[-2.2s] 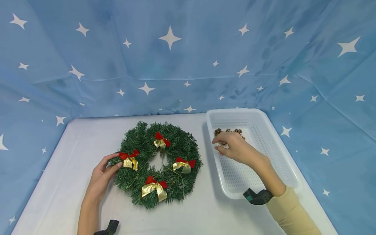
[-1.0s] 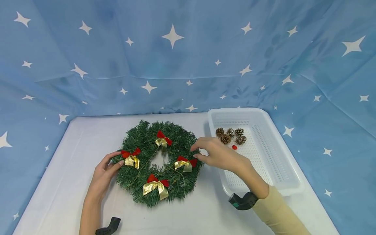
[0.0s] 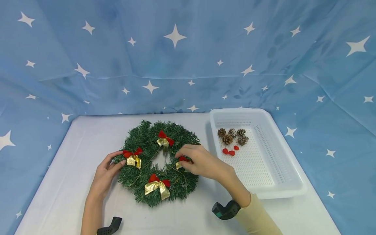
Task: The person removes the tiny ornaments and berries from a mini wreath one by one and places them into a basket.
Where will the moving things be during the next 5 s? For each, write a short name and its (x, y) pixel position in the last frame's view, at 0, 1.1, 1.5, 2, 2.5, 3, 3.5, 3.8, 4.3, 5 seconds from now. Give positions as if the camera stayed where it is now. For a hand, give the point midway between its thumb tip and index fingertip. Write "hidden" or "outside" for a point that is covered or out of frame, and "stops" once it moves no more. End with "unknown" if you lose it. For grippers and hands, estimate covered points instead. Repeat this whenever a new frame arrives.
small red ornament: (153, 177) (153, 177) (153, 177) (153, 178) (153, 177) (157, 173) (161, 170) (165, 169) (170, 168) (181, 164)
right hand: (180, 162) (156, 178) (153, 181) (153, 182) (153, 179) (157, 175) (161, 173) (164, 172) (170, 170) (181, 166)

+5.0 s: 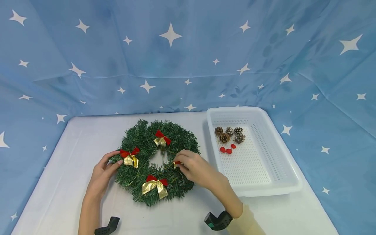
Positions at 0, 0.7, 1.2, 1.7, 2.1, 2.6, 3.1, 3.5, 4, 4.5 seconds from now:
small red ornament: (178, 163) (189, 159) (198, 155) (207, 152) (219, 150) (229, 146) (233, 141) (237, 139) (238, 140) (238, 145)
right hand: (178, 165) (190, 161) (198, 157) (208, 154) (219, 152) (229, 148) (234, 143) (237, 141) (238, 142) (238, 148)

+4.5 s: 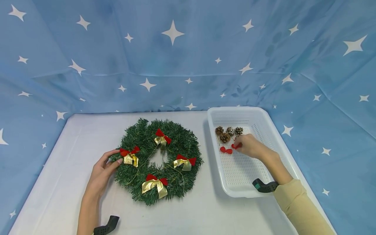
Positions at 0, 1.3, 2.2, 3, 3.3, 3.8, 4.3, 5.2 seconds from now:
small red ornament: (239, 145) (235, 149) (236, 154) stops
right hand: (238, 149) (237, 154) (237, 152) (234, 151) (232, 150) (230, 148) (224, 148) (210, 148)

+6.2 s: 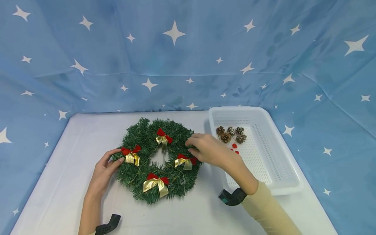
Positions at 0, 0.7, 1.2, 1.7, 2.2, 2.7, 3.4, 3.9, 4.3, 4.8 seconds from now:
right hand: (190, 150) (179, 153) (172, 156) (167, 156) (157, 155) (144, 152) (126, 154) stops

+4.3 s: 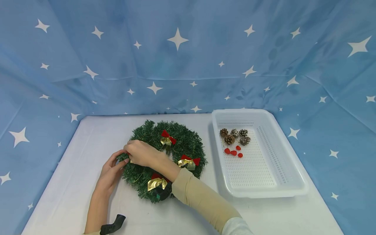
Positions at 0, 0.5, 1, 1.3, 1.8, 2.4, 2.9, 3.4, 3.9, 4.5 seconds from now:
small red ornament: (130, 153) (129, 155) (136, 153) (141, 154) (152, 155) (167, 156) (182, 156) (196, 156) (209, 155) (220, 154)
right hand: (129, 155) (131, 156) (135, 156) (140, 157) (151, 158) (164, 159) (181, 158) (196, 158) (209, 157) (219, 156)

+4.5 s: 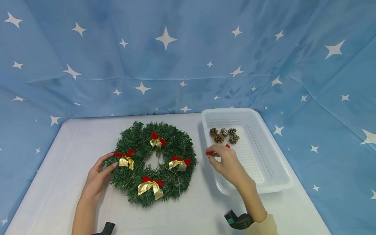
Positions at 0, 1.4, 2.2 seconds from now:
small red ornament: (210, 153) (223, 148) (232, 140)
right hand: (210, 155) (223, 149) (231, 142)

